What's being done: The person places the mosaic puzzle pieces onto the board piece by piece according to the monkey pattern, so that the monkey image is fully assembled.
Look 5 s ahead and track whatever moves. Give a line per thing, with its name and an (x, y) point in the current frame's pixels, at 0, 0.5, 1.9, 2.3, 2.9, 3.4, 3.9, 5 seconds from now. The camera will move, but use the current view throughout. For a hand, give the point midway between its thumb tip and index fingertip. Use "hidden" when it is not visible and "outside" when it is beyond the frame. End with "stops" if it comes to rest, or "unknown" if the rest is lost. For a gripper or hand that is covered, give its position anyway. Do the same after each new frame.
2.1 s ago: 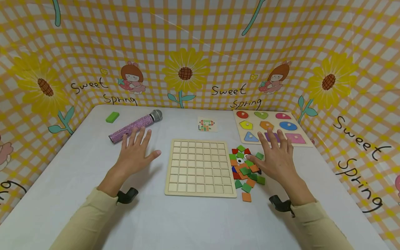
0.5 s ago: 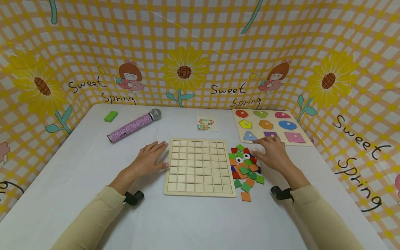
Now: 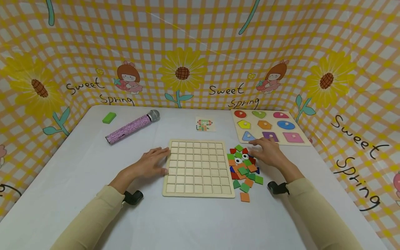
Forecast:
red quarter-circle tile: (245, 151) (245, 151) (245, 151) (245, 151) (216, 146) (187, 146) (182, 149) (182, 150)
right hand: (259, 147) (256, 148) (256, 151) (256, 150) (228, 146) (200, 147) (195, 149) (196, 150)

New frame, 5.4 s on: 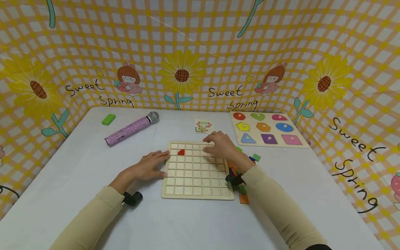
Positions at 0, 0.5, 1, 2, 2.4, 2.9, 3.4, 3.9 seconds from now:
light green square tile: (239, 149) (239, 149) (239, 149) (240, 150) (232, 145) (207, 148) (191, 149) (189, 152)
right hand: (214, 145) (242, 148) (248, 149) (251, 150) (243, 146) (219, 149) (204, 149) (202, 152)

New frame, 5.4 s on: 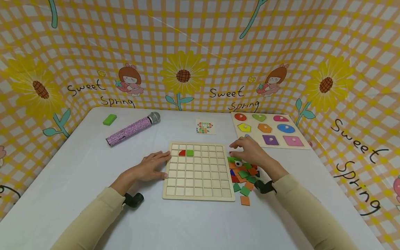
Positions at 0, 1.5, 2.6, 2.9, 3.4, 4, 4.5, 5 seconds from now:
light green square tile: hidden (238, 157) (236, 153) (226, 151) (205, 149) (198, 153) stops
right hand: (240, 150) (250, 157) (248, 153) (239, 151) (218, 150) (210, 153) (210, 153) (216, 149)

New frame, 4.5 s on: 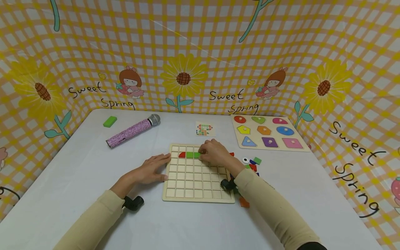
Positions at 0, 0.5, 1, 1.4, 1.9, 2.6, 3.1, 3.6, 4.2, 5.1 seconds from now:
light green square tile: (230, 162) (230, 162) (230, 162) (230, 162) (230, 162) (230, 162) (230, 162) (236, 159) stops
right hand: (209, 155) (215, 150) (237, 151) (244, 153) (242, 155) (238, 154) (243, 157) (248, 157) stops

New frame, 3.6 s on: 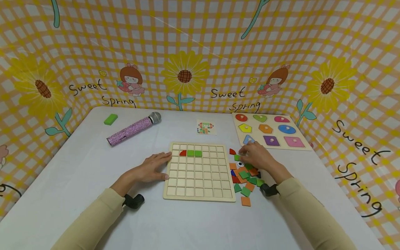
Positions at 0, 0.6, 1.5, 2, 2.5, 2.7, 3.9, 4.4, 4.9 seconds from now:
light green square tile: (237, 158) (238, 156) (238, 155) (220, 152) (207, 152) stops
right hand: (249, 156) (249, 154) (250, 155) (232, 153) (220, 152) (219, 153) (241, 150) (242, 151) (242, 153)

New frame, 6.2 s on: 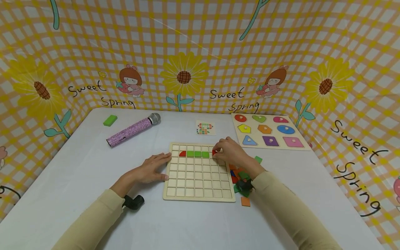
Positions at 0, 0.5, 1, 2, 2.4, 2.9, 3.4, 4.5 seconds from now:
small dark blue tile: (253, 161) (253, 161) (253, 161) (253, 161) (253, 161) (253, 160) (255, 161) (203, 155)
right hand: (224, 154) (221, 154) (221, 155) (255, 156) (264, 159) (263, 160) (265, 161) (214, 156)

